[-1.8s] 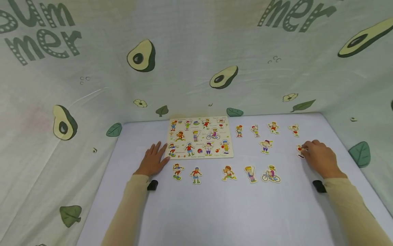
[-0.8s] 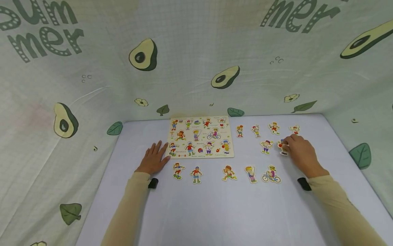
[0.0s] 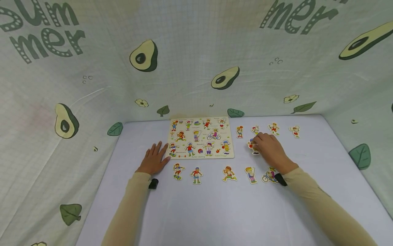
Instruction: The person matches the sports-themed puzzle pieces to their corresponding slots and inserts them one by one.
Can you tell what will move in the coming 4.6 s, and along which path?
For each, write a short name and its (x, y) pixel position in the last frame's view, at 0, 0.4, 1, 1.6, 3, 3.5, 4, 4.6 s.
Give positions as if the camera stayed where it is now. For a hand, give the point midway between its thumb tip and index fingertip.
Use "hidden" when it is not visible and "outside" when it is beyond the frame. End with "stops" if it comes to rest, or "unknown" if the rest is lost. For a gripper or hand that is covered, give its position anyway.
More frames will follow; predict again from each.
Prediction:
basketball player puzzle piece: (254, 146) (241, 147) (228, 147) stops
right hand: (256, 146) (242, 147) (232, 147) (228, 146) (227, 148) (228, 149) (242, 146) (264, 147)

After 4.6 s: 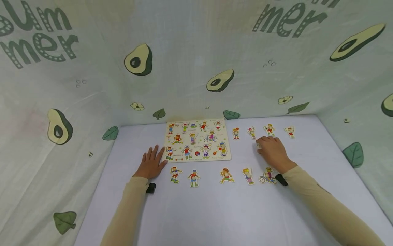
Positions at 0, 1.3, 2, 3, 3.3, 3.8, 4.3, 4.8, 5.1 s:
purple-shorts athlete puzzle piece: hidden (263, 148) (257, 147) (240, 145) (233, 146) (222, 147) (213, 149) (207, 150) (205, 150)
right hand: (260, 148) (265, 148) (258, 146) (240, 146) (233, 146) (222, 149) (212, 151) (207, 152) (206, 152)

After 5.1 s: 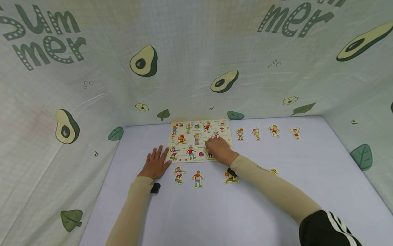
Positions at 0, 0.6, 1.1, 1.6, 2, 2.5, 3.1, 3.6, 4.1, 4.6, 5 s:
cyclist puzzle piece: (274, 173) (274, 173) (274, 173) (274, 173) (274, 173) (274, 173) (274, 173) (273, 179) (273, 179) (271, 175) (266, 167)
right hand: (209, 152) (208, 152) (209, 152) (219, 155) (240, 158) (269, 165) (279, 173) (273, 181) (274, 182) (272, 176) (266, 168)

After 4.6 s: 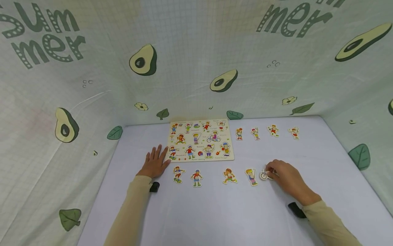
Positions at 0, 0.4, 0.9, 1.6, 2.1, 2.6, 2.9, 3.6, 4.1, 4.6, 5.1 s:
cyclist puzzle piece: (269, 174) (264, 166) (254, 157) (240, 147) (231, 142) (221, 138) (217, 138) (214, 137) stops
right hand: (270, 176) (264, 168) (254, 158) (240, 149) (230, 143) (220, 139) (216, 138) (213, 137) stops

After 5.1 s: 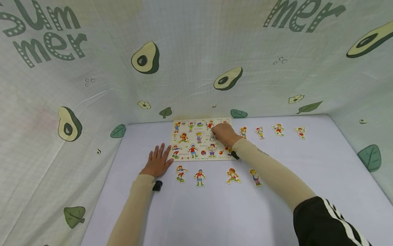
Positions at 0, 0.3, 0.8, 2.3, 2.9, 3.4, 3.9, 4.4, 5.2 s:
right hand: (216, 138) (216, 138) (216, 138) (247, 159) (255, 177) (256, 181) (258, 182) (258, 182) (256, 179)

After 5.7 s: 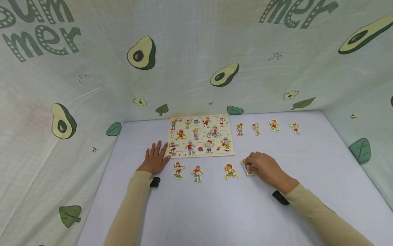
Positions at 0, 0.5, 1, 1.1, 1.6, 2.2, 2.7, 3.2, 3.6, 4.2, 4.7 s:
blond golfer puzzle piece: (248, 167) (240, 159) (229, 149) (227, 147) (217, 141) (207, 135) (201, 133) (197, 133) stops
right hand: (250, 170) (241, 162) (229, 152) (227, 150) (216, 143) (206, 136) (200, 132) (196, 133) stops

